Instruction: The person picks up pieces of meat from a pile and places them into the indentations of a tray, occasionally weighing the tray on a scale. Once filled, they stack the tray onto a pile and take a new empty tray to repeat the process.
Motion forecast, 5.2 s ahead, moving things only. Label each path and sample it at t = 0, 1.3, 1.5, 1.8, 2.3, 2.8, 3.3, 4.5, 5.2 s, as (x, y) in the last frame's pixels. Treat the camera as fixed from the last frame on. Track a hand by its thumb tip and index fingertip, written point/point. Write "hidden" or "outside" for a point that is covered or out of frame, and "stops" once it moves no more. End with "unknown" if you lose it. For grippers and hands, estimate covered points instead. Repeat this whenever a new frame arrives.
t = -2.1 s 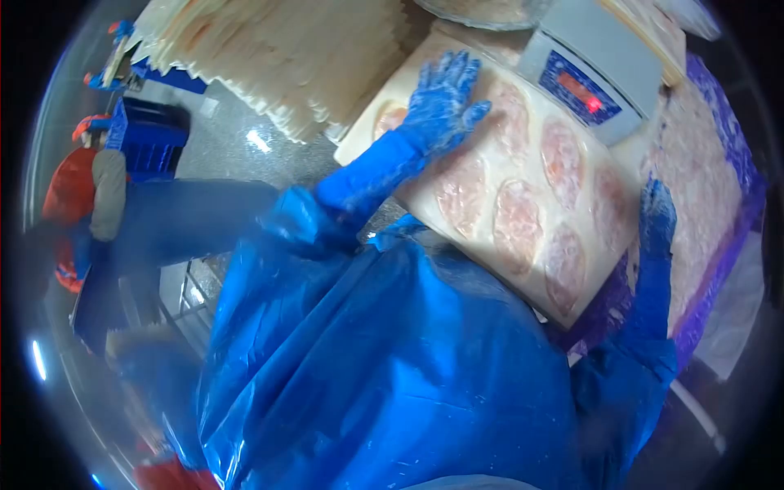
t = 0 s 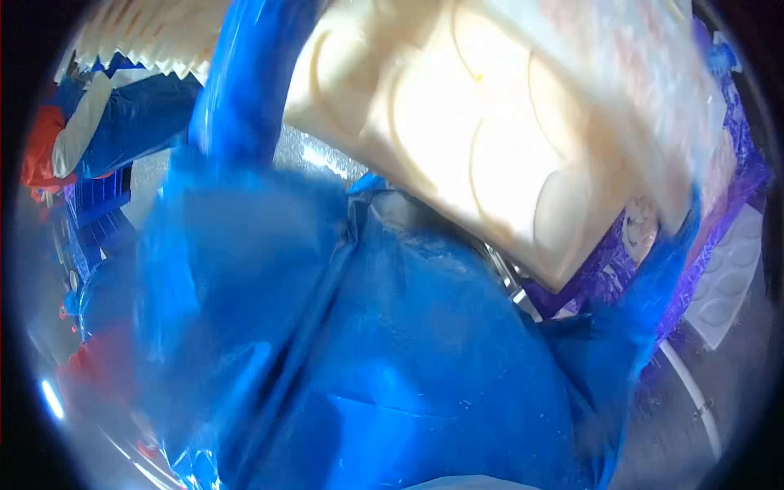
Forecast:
white plastic tray with oval indentations: (612, 73) (519, 130) (557, 154) (544, 181) hidden hidden hidden hidden hidden
left hand: outside (424, 96)/(402, 29) (352, 96)/(328, 66) (315, 96)/(341, 73) (85, 200)/(125, 87) (166, 121)/(206, 73) (649, 229)/(672, 224) (483, 137)/(498, 99) (494, 83)/(510, 69)
right hand: (639, 252)/(643, 248) (606, 254)/(609, 244) (627, 246)/(629, 235) (648, 238)/(651, 224) unknown

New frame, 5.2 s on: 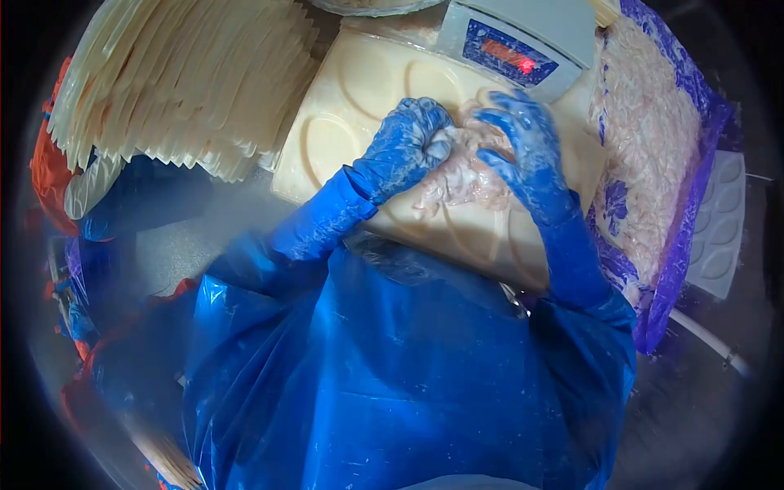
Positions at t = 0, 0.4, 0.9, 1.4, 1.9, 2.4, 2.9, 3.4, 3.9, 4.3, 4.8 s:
pale pink slice of raw meat: (463, 145) (378, 80) (367, 69) (369, 81) (363, 76) stops
pale pink slice of raw meat: hidden hidden hidden hidden hidden (462, 135) (490, 129) (322, 141) (324, 154) (332, 144) (329, 155)
left hand: (443, 138)/(452, 123) (351, 46)/(357, 47) (347, 51)/(351, 39) (353, 80)/(365, 57) (445, 142)/(443, 94) (374, 119)/(359, 73) (480, 144)/(481, 121) (305, 130)/(314, 115) (300, 180)/(307, 159) (311, 164)/(322, 148) (304, 153)/(315, 138)
right hand: (482, 145)/(481, 121) (415, 100)/(413, 82) (377, 44)/(375, 28) (398, 104)/(387, 82) (493, 147)/(485, 122) (521, 153)/(526, 134) (493, 139)/(499, 118) (373, 197)/(353, 172) (347, 150)/(336, 142) (352, 146)/(342, 136) (370, 208)/(359, 202)

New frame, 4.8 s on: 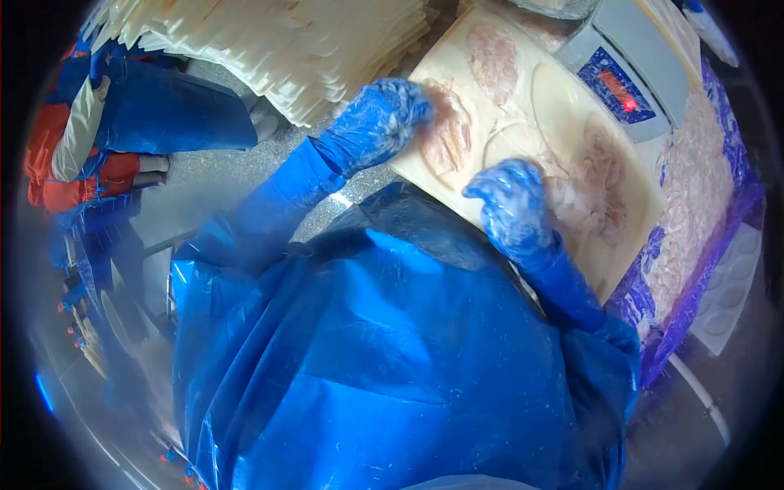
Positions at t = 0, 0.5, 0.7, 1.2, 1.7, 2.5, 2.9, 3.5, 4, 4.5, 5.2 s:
pale pink slice of raw meat: hidden (552, 183) (546, 181) (588, 126) (556, 106) (552, 112) stops
pale pink slice of raw meat: hidden hidden hidden hidden hidden hidden hidden hidden (570, 201) (604, 218) (619, 232)
left hand: (420, 117)/(435, 105) (468, 160)/(470, 109) (533, 177)/(546, 137) (584, 140)/(592, 119) (529, 101)/(546, 101) (549, 139)/(543, 100) (435, 200)/(401, 126) (322, 225)/(309, 153) (467, 189)/(483, 151) (530, 206)/(535, 198) (601, 223)/(611, 217)
right hand: (482, 198)/(471, 189) (587, 190)/(591, 172) (563, 186)/(564, 172) (611, 135)/(606, 110) (562, 146)/(556, 124) (557, 176)/(568, 139) (420, 235)/(418, 215) (319, 216)/(317, 211) (610, 231)/(616, 218) (601, 231)/(607, 219) (619, 229)/(621, 211)

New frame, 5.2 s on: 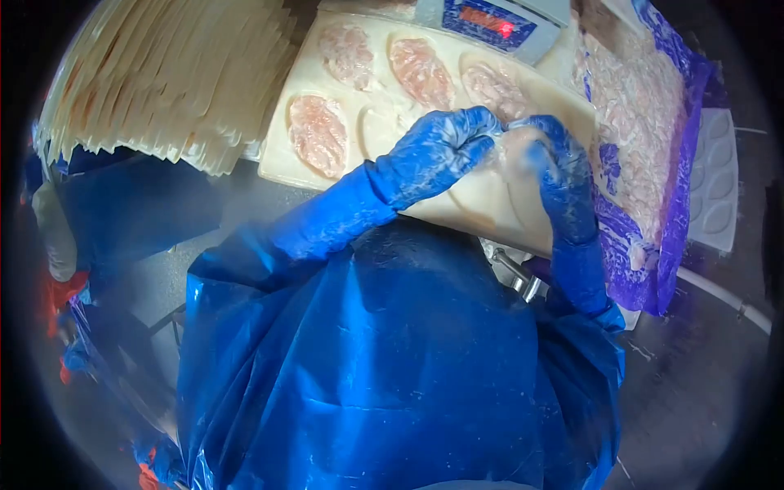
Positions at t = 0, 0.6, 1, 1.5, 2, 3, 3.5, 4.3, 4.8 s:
pale pink slice of raw meat: (514, 149) (393, 149) (393, 164) (390, 144) stops
pale pink slice of raw meat: hidden (503, 134) (503, 134) (503, 134) (520, 145) (468, 182) (495, 180) stops
pale pink slice of raw meat: hidden hidden hidden hidden hidden (564, 152) (564, 152) (582, 159) (537, 195)
left hand: (486, 148)/(498, 138) (343, 124)/(360, 113) (366, 176)/(377, 161) (375, 156)/(389, 118) (484, 143)/(500, 116) (450, 165)/(464, 148) (460, 209)/(477, 156) (585, 162)/(575, 157) (534, 190)/(544, 175)
right hand: (521, 148)/(517, 129) (415, 196)/(411, 179) (411, 168)/(395, 147) (404, 222)/(388, 195) (545, 149)/(552, 131) (496, 192)/(485, 175) (468, 230)/(468, 201) (587, 177)/(588, 153) (540, 204)/(551, 194)

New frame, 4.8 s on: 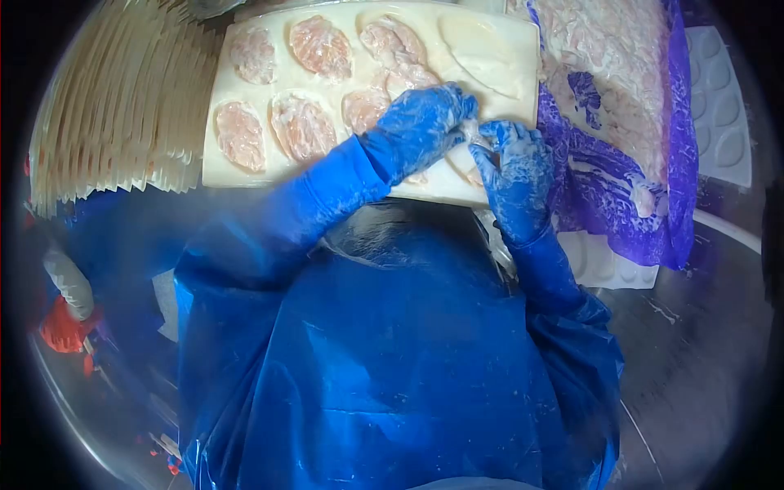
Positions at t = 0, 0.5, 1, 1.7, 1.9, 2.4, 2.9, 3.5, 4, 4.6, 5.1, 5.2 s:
pale pink slice of raw meat: (393, 48) (393, 48) (393, 48) (393, 48) (392, 44) (468, 11) (476, 55) stops
pale pink slice of raw meat: hidden hidden hidden hidden hidden hidden hidden hidden hidden (570, 87) (564, 51) (520, 27)
left hand: (465, 131)/(474, 112) (444, 170)/(464, 129) (440, 192)/(464, 147) (417, 85)/(424, 60) (392, 27)/(389, 12) outside (461, 59)/(472, 51) (459, 63)/(474, 34) (422, 87)/(430, 74) (548, 21)/(558, 3) (576, 46)/(567, 22) (533, 27)/(519, 15)
right hand: (478, 147)/(492, 132) (480, 185)/(479, 152) (463, 217)/(461, 179) (448, 122)/(447, 93) (403, 47)/(411, 33) (503, 17)/(506, 0) (495, 52)/(480, 32) (495, 105)/(496, 66) (553, 71)/(551, 60) (575, 84)/(575, 72) (578, 38)/(570, 23) (541, 21)/(526, 5)

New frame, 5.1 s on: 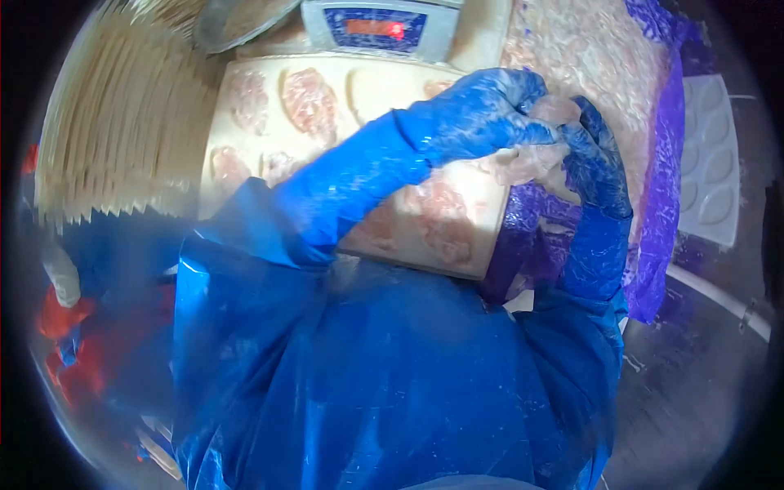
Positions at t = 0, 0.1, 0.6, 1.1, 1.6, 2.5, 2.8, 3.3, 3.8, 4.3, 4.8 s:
pale pink slice of raw meat: (539, 141) (494, 124) (378, 113) (377, 107) (374, 98) stops
small whitish scrap of meat: hidden hidden hidden hidden hidden hidden hidden (565, 145) (384, 172) (352, 125) (412, 145)
left hand: (549, 143)/(548, 109) (503, 132)/(496, 107) (365, 123)/(376, 84) (374, 121)/(372, 104) (364, 151)/(368, 110) (431, 146)/(434, 93) (432, 143)/(438, 93) (434, 146)/(435, 92) (370, 196)/(385, 163) (226, 110)/(228, 69) (359, 85)/(350, 36)
right hand: (559, 121)/(556, 98) (521, 109)/(511, 86) (380, 176)/(385, 125) (378, 138)/(383, 109) (394, 172)/(389, 131) (516, 145)/(529, 116) (562, 159)/(567, 143) (559, 147)/(553, 140) (382, 178)/(375, 154) (342, 139)/(344, 123) (410, 150)/(416, 134)

